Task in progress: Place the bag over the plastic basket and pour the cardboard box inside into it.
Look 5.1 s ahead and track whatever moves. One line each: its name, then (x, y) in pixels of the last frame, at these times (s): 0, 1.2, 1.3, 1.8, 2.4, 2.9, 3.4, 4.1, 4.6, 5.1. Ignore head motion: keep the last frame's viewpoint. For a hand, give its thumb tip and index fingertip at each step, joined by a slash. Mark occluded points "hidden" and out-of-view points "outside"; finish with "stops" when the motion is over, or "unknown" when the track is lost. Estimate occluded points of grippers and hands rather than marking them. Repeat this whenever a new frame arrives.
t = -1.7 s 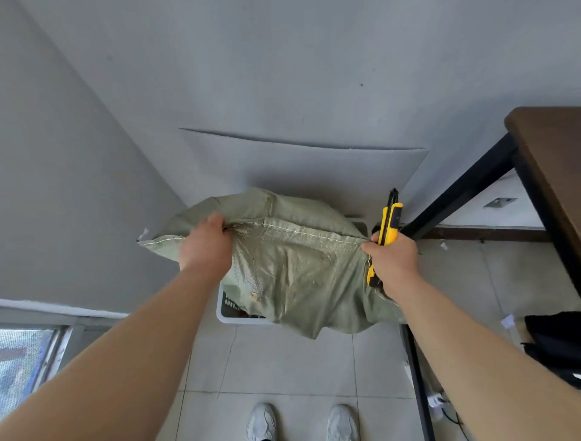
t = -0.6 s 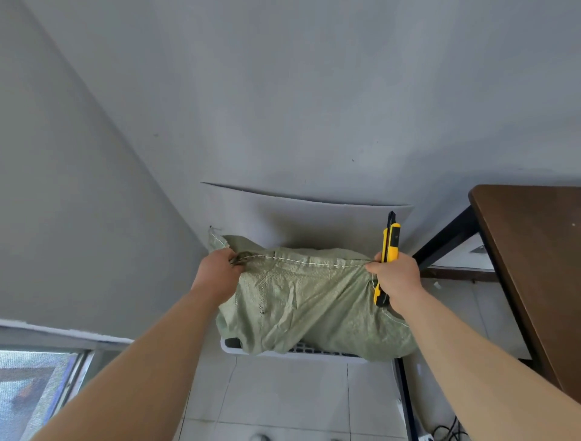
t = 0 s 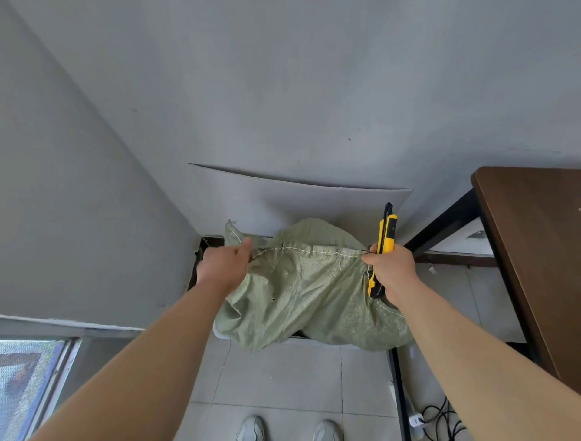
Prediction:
green woven sack: (309, 289) (315, 294) (319, 288) (310, 287) (294, 277) (294, 287) (299, 270) (300, 254) (299, 236) (294, 212)
yellow and black utility knife: (384, 248) (397, 249) (402, 241) (417, 230) (427, 223) (427, 207) (434, 181) (459, 147) (483, 98) (507, 21)
left hand: (249, 240)/(243, 271) (242, 254)/(246, 256) (243, 245)/(246, 248) (218, 230)/(224, 242) (191, 209)/(198, 222) (182, 217)/(173, 233) (179, 184)/(180, 209) (163, 146)/(151, 160) (151, 111)/(136, 129) (125, 39)/(109, 54)
right hand: (362, 259)/(370, 253) (374, 260)/(382, 252) (379, 254)/(387, 245) (389, 246)/(402, 237) (389, 239)/(408, 231) (381, 222)/(404, 211) (385, 198)/(411, 184) (404, 169)/(433, 155) (411, 128)/(451, 110) (419, 62)/(465, 40)

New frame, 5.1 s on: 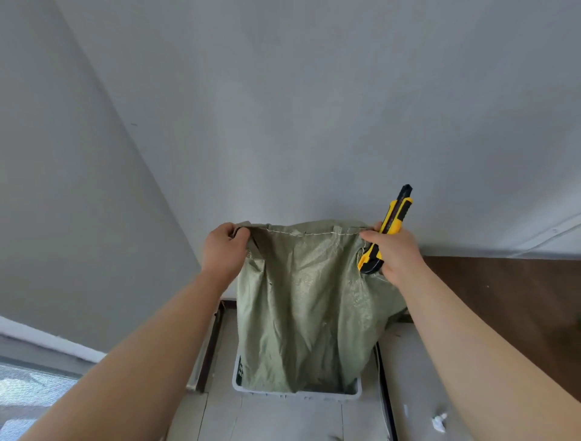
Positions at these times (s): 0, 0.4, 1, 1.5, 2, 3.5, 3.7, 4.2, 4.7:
green woven sack: (307, 305) (306, 304) (305, 294) (301, 284) (298, 283) (302, 278) (298, 277) (303, 262) (300, 237)
yellow and black utility knife: (387, 229) (389, 225) (396, 206) (401, 187) (398, 186) (400, 160) (392, 161) (386, 156) (394, 116)
left hand: (241, 234)/(238, 245) (242, 229)/(243, 240) (238, 208)/(244, 213) (236, 190)/(245, 192) (228, 187)/(235, 192) (234, 182)/(238, 178) (226, 186)/(234, 180) (254, 152)/(252, 159) (243, 93)/(238, 107)
right hand: (357, 238)/(373, 234) (360, 232)/(375, 226) (365, 208)/(381, 203) (366, 193)/(384, 188) (363, 186)/(382, 180) (368, 162)/(384, 158) (363, 166)/(375, 161) (355, 150)/(371, 159) (358, 114)/(378, 120)

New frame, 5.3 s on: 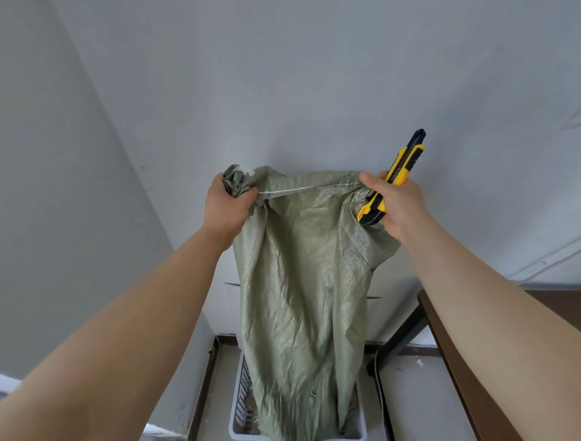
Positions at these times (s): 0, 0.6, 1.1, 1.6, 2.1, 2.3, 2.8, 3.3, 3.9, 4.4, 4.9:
green woven sack: (304, 296) (310, 297) (312, 284) (307, 302) (309, 309) (307, 324) (312, 312) (318, 299) (327, 263) (326, 235) (330, 209)
yellow and black utility knife: (393, 177) (412, 167) (418, 151) (400, 186) (406, 195) (403, 210) (381, 199) (412, 214) (455, 114) (490, 57) (528, 4)
left hand: (256, 188)/(245, 178) (265, 186)/(247, 182) (261, 164)/(248, 161) (255, 195)/(241, 188) (266, 210)/(251, 195) (275, 239)/(261, 228) (304, 243)/(286, 217) (264, 185)/(267, 179) (258, 110)/(263, 110) (249, 65)/(253, 65) (250, 28)/(255, 30)
right hand: (358, 176)/(380, 179) (373, 168)/(395, 168) (377, 151)/(401, 153) (362, 187)/(384, 188) (366, 196)/(390, 195) (366, 211)/(389, 211) (345, 215)/(354, 202) (388, 219)/(400, 221) (421, 119)/(427, 118) (441, 67)/(452, 67) (461, 29)/(477, 29)

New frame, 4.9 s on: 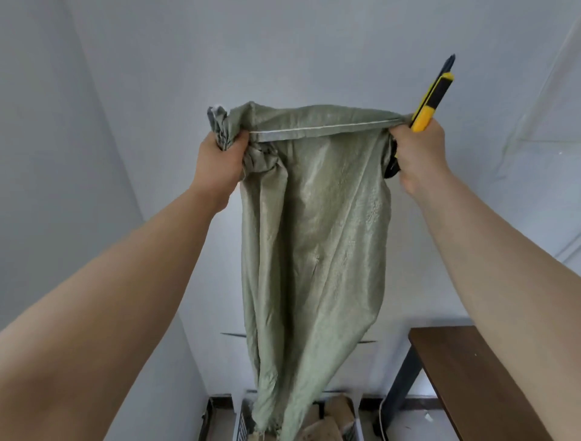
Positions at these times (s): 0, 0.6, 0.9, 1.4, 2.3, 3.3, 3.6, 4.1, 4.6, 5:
green woven sack: (311, 250) (309, 198) (302, 232) (302, 222) (309, 299) (307, 312) (302, 315) (295, 311) (300, 257) (300, 225)
yellow and black utility knife: (421, 116) (434, 67) (409, 106) (433, 81) (371, 177) (361, 217) (366, 274) (356, 291) (383, 154) (406, 98)
left hand: (250, 133)/(253, 134) (247, 62)/(248, 59) (251, 110)/(254, 106) (250, 103)/(245, 98) (287, 168)/(292, 168) (319, 282)/(314, 277) (282, 280)/(290, 279) (299, 334)/(292, 318) (279, 167)/(277, 171) (276, 121)/(277, 129)
right hand: (386, 129)/(395, 129) (395, 70)/(404, 74) (377, 111)/(384, 113) (396, 92)/(405, 91) (334, 190)/(332, 182) (328, 215)/(334, 212) (335, 290)/(351, 288) (329, 296)/(332, 293) (346, 157)/(350, 154) (359, 101)/(361, 98)

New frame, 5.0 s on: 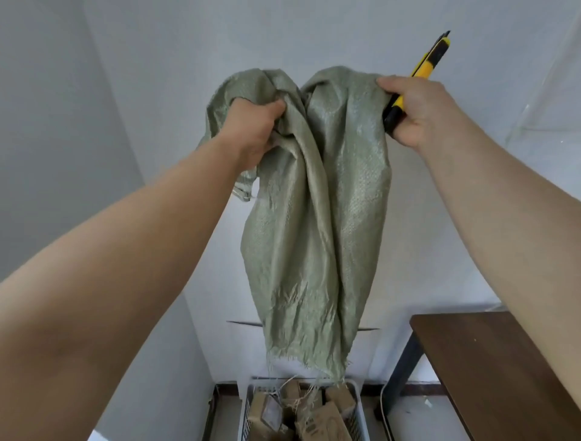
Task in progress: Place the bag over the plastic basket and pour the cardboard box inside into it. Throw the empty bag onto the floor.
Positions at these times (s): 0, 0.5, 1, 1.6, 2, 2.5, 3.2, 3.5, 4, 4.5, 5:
green woven sack: (310, 209) (320, 239) (323, 281) outside outside outside outside outside outside outside outside
yellow and black utility knife: (418, 82) (426, 103) (411, 138) (445, 290) (372, 394) outside outside outside outside outside (309, 431)
small plain cardboard box: hidden hidden hidden outside outside outside outside outside outside outside (289, 433)
left hand: (288, 106)/(289, 114) (287, 119)/(286, 128) (358, 185)/(342, 171) (406, 385)/(365, 366) outside outside outside outside outside outside outside
right hand: (370, 86)/(372, 82) (381, 106)/(388, 102) (369, 134)/(354, 132) (398, 301)/(395, 297) (328, 423)/(326, 419) outside outside outside outside outside outside/(311, 431)

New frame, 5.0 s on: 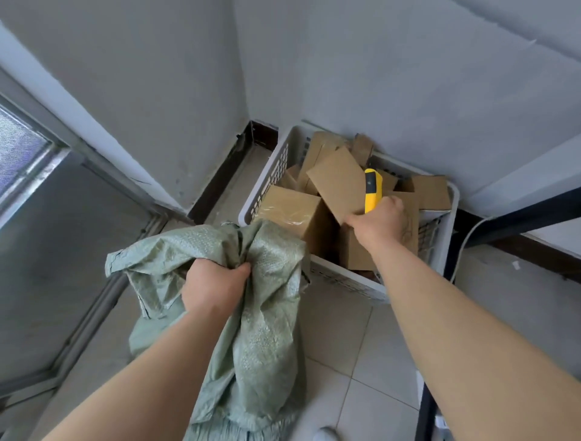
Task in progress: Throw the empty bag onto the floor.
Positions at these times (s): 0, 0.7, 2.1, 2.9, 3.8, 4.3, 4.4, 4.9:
green woven sack: (236, 323) (219, 346) hidden hidden hidden hidden hidden hidden
yellow and black utility knife: (372, 202) (307, 275) hidden hidden hidden hidden hidden hidden
small plain cardboard box: (343, 185) (326, 187) hidden hidden hidden hidden hidden hidden
left hand: (249, 261)/(233, 274) (241, 277)/(229, 285) unknown
right hand: (345, 211)/(375, 205) (268, 285)/(292, 276) unknown

